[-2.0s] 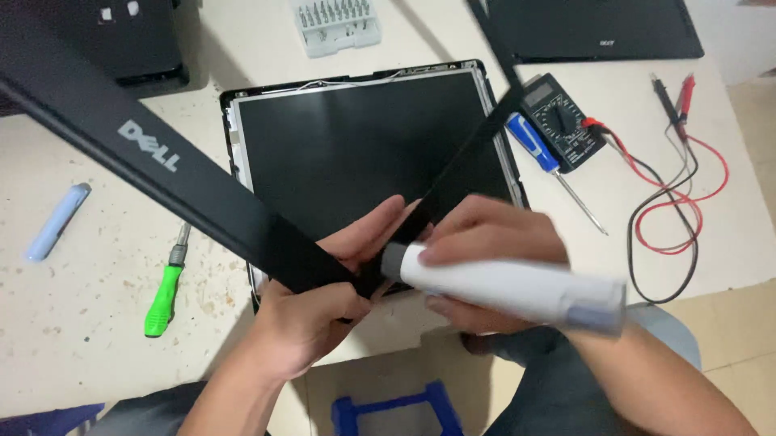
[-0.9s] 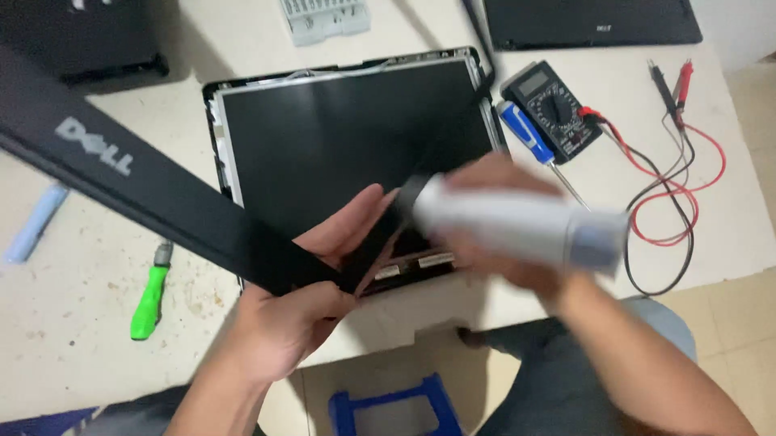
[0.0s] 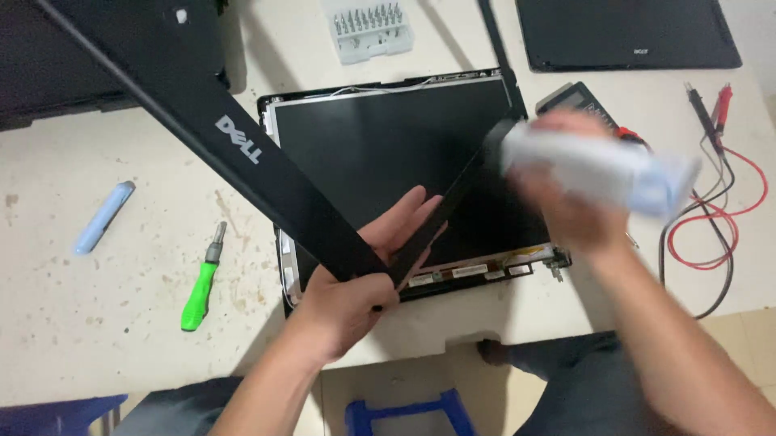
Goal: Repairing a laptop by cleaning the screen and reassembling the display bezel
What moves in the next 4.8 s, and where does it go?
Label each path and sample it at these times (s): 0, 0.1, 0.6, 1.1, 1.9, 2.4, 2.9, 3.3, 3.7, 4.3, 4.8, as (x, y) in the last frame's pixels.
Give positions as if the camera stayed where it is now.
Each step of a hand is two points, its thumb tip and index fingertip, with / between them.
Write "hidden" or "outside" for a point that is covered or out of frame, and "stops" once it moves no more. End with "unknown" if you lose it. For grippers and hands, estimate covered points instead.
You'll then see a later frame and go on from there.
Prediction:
black Dell display bezel: (285, 194) (288, 192) (278, 195) (274, 192) (268, 186) (268, 186) (283, 178) (276, 169) (248, 227) (324, 218) (295, 196)
white cleaning brush with grey bristles: (588, 167) (531, 286) (501, 302) (537, 207) (506, 237) (507, 252) (551, 165) (608, 120) (631, 100) (589, 195) (597, 237)
left hand: (393, 308)/(421, 197) (394, 308)/(425, 199) (390, 299)/(418, 188) (387, 294)/(410, 179) (386, 290)/(404, 166) (391, 290)/(408, 167) (391, 276)/(402, 156) (383, 288)/(418, 189) (290, 304)/(372, 182) (450, 235)/(429, 157) (406, 230)/(390, 146)
right hand: (527, 172)/(542, 132) (447, 254)/(468, 277) (439, 299)/(426, 263) (482, 224)/(482, 179) (454, 258)/(450, 216) (450, 256)/(441, 224) (495, 167)/(505, 130) (544, 127)/(559, 97) (557, 130)/(559, 119) (480, 202)/(490, 187) (477, 234)/(503, 191)

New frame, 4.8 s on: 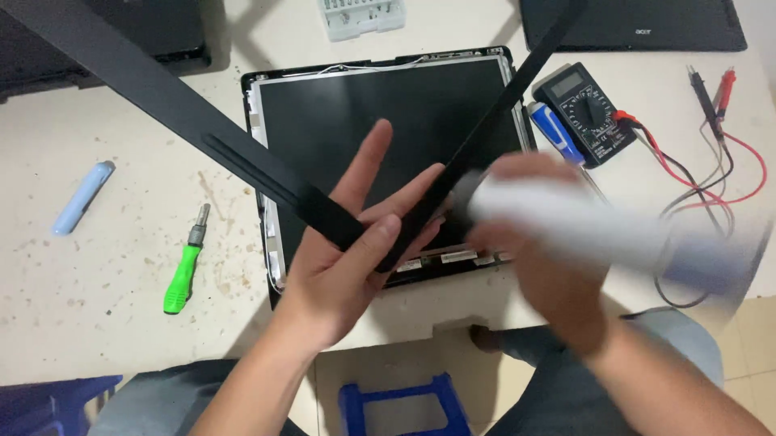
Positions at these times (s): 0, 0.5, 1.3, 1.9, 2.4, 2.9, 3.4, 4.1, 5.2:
black Dell display bezel: (279, 184) (285, 190) (266, 227) (337, 265) (345, 261) (348, 280) (355, 264) (330, 265) (341, 263)
white cleaning brush with grey bristles: (594, 230) (540, 241) (642, 108) (614, 144) (614, 138) (520, 261) (543, 180) (489, 232) (504, 204)
left hand: (395, 222)/(381, 132) (382, 224)/(389, 156) (361, 250)/(389, 189) (404, 319)/(407, 165) (384, 212)/(398, 162) (391, 226)/(406, 170) (392, 225)/(407, 173) (377, 208)/(388, 155) (389, 212)/(394, 156)
right hand: (471, 225)/(498, 181) (471, 221)/(480, 183) (578, 92)/(583, 77) (590, 139)/(558, 114) (512, 161)/(515, 136) (506, 209)/(482, 180) (460, 191)/(473, 144) (436, 215)/(441, 163) (433, 161)/(435, 185)

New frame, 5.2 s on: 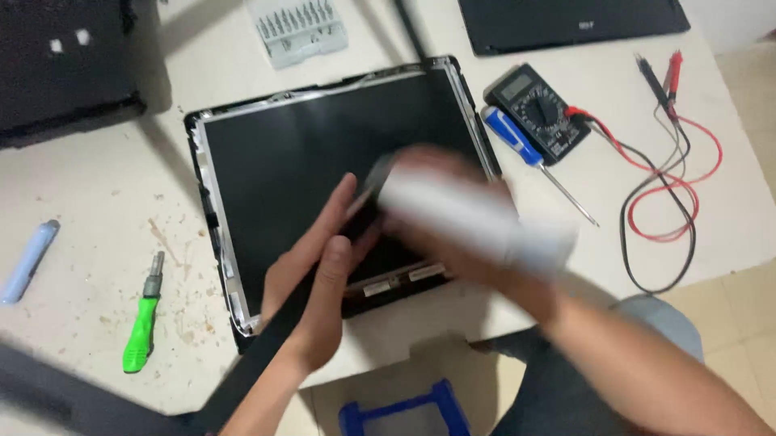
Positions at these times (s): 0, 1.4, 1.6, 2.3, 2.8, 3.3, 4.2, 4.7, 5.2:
black Dell display bezel: (297, 303) (289, 319) (289, 324) (304, 287) (329, 295) (337, 288) (322, 299) (320, 315) (333, 323)
white cleaning brush with grey bristles: (467, 216) (447, 285) (522, 148) (533, 145) (532, 180) (525, 181) (407, 388) (451, 333) (501, 173)
left hand: (338, 246)/(344, 184) (330, 245)/(350, 184) (337, 253)/(349, 189) (352, 281)/(350, 195) (365, 270)/(363, 194) (398, 281)/(398, 211) (326, 293)/(326, 202) (332, 301)/(353, 210) (334, 312)/(338, 252)
right hand: (391, 180)/(397, 204) (409, 243)/(386, 219) (455, 149)/(466, 110) (472, 180)/(436, 139) (480, 194)/(436, 152) (485, 192)/(442, 153) (376, 361)/(360, 321) (382, 303)/(381, 276) (428, 207)/(446, 183)

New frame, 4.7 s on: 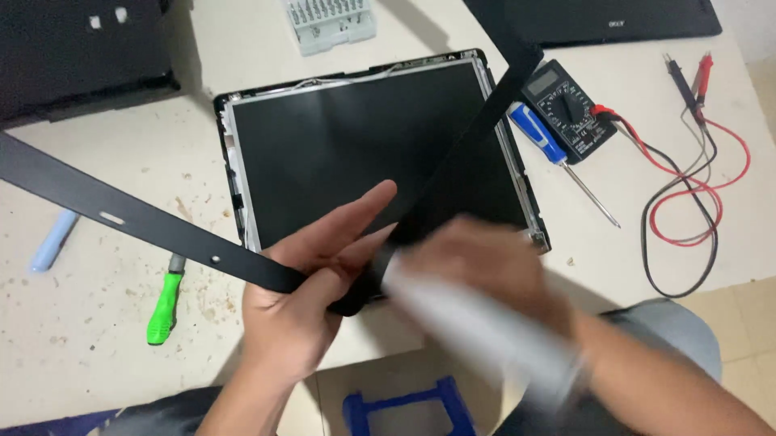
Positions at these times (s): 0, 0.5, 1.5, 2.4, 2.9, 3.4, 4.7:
black Dell display bezel: (346, 300) (359, 309) (332, 291) (340, 268) (346, 273) (342, 295) (320, 249)
white cleaning brush with grey bristles: (475, 325) (533, 168) (538, 271) (675, 167) (557, 182) (667, 93) (485, 311)
left hand: (357, 287)/(383, 198) (360, 297)/(371, 238) (381, 261)/(388, 197) (350, 275)/(369, 209) (366, 267)/(383, 205) (335, 302)/(376, 239) (359, 226)/(366, 165)
right hand: (407, 292)/(407, 265) (456, 199)/(474, 176) (477, 288)/(468, 230) (585, 119)/(623, 78) (486, 189)/(504, 176) (590, 112)/(587, 82) (424, 333)/(416, 266)

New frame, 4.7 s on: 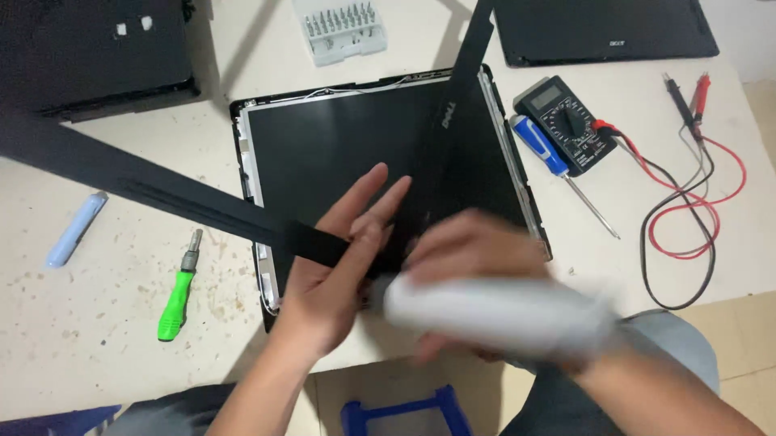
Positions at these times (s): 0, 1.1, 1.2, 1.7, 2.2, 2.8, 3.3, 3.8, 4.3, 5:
black Dell display bezel: (333, 251) (373, 281) (373, 288) (333, 288) (332, 272) (358, 295) (338, 298) stops
white cleaning brush with grey bristles: (491, 312) (611, 159) (676, 106) (651, 125) (624, 136) (532, 238) (510, 256) (557, 179) (565, 173) (511, 231)
left hand: (373, 229)/(379, 172) (343, 294)/(330, 325) (333, 310)/(315, 337) (356, 321)/(372, 187) (375, 236)/(400, 189) (403, 254)/(412, 198) (392, 256)/(404, 199) (390, 258)/(398, 199) (392, 253)/(399, 196) (397, 256)/(390, 190)
right hand: (433, 333)/(425, 269) (536, 186)/(557, 138) (617, 106)/(616, 83) (660, 104)/(628, 87) (582, 124)/(574, 101) (479, 225)/(496, 179) (444, 256)/(451, 210) (488, 181)/(504, 149) (498, 177)/(507, 145) (439, 246)/(444, 203)

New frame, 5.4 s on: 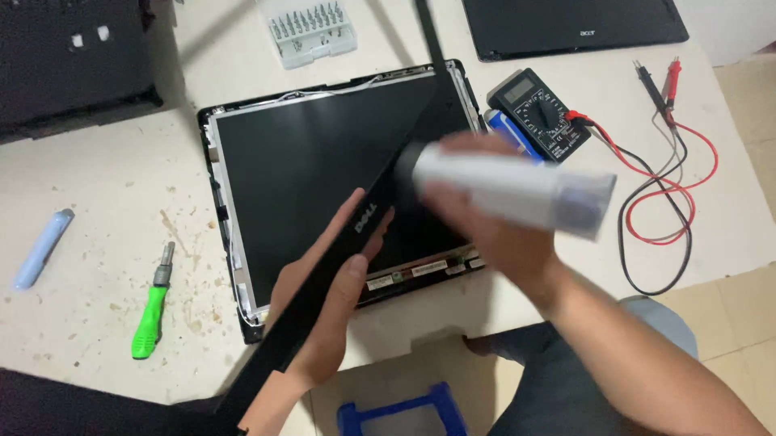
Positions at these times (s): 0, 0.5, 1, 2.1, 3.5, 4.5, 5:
black Dell display bezel: (309, 297) (315, 293) (316, 295) (311, 297) (315, 194) (274, 277) (221, 282)
white cleaning brush with grey bristles: (504, 187) (472, 231) (469, 238) (482, 203) (505, 157) (620, 100) (598, 88)
left hand: (362, 257)/(359, 192) (364, 256)/(360, 194) (368, 253)/(359, 188) (364, 258)/(362, 198) (331, 222)/(298, 155) (350, 288)/(372, 242) (285, 269)/(298, 232)
right hand: (431, 201)/(443, 162) (411, 225)/(416, 184) (396, 238)/(401, 198) (418, 213)/(424, 179) (476, 165)/(470, 131) (542, 96)/(569, 63) (524, 100)/(540, 78)

